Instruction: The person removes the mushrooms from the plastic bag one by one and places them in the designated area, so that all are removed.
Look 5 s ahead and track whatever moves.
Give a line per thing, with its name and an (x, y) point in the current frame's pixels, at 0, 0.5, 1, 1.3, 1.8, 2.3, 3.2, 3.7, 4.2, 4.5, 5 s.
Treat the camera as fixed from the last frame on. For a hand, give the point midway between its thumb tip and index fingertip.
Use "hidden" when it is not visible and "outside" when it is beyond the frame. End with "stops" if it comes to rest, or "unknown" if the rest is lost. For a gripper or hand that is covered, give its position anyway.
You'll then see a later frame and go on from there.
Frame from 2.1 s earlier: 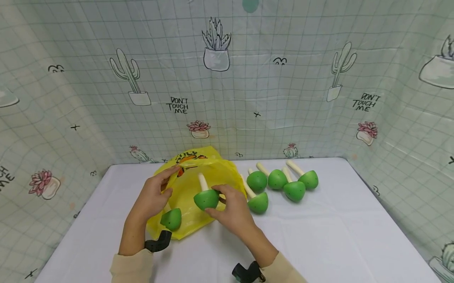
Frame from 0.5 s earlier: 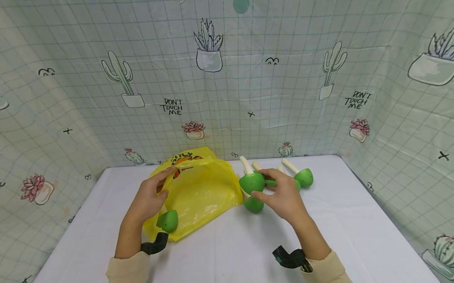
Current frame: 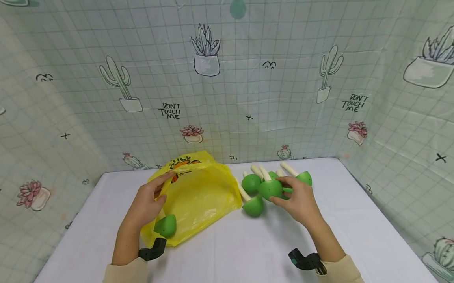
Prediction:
green-capped toy mushroom with white stem: (270, 187) (271, 192) (275, 198) (275, 199) (275, 202) stops
right hand: (274, 187) (276, 193) (279, 198) (279, 199) (278, 203) (278, 203) (278, 202) (273, 195) (240, 192) (215, 198) (184, 210)

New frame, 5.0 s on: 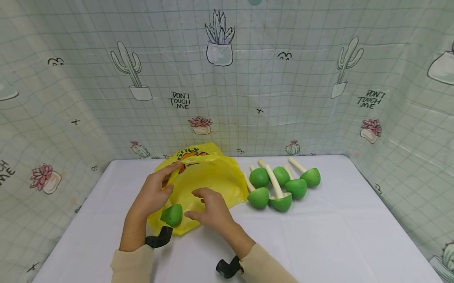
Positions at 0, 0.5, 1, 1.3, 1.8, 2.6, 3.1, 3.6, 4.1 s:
green-capped toy mushroom with white stem and dark spots: (172, 215) (172, 213) (171, 213) (171, 212) (178, 209) (191, 202) (207, 196) (225, 194) (243, 191)
right hand: (192, 202) (179, 210) (176, 212) (176, 212) (182, 207) (196, 201) (212, 196) (230, 193) (249, 191)

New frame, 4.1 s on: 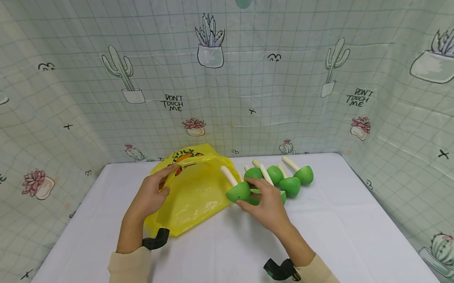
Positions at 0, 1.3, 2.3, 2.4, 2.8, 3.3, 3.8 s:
green-capped toy mushroom with white stem and dark spots: (237, 190) (306, 183) (312, 193) (312, 194) (311, 197) stops
right hand: (243, 190) (310, 184) (317, 192) (316, 193) (316, 197) stops

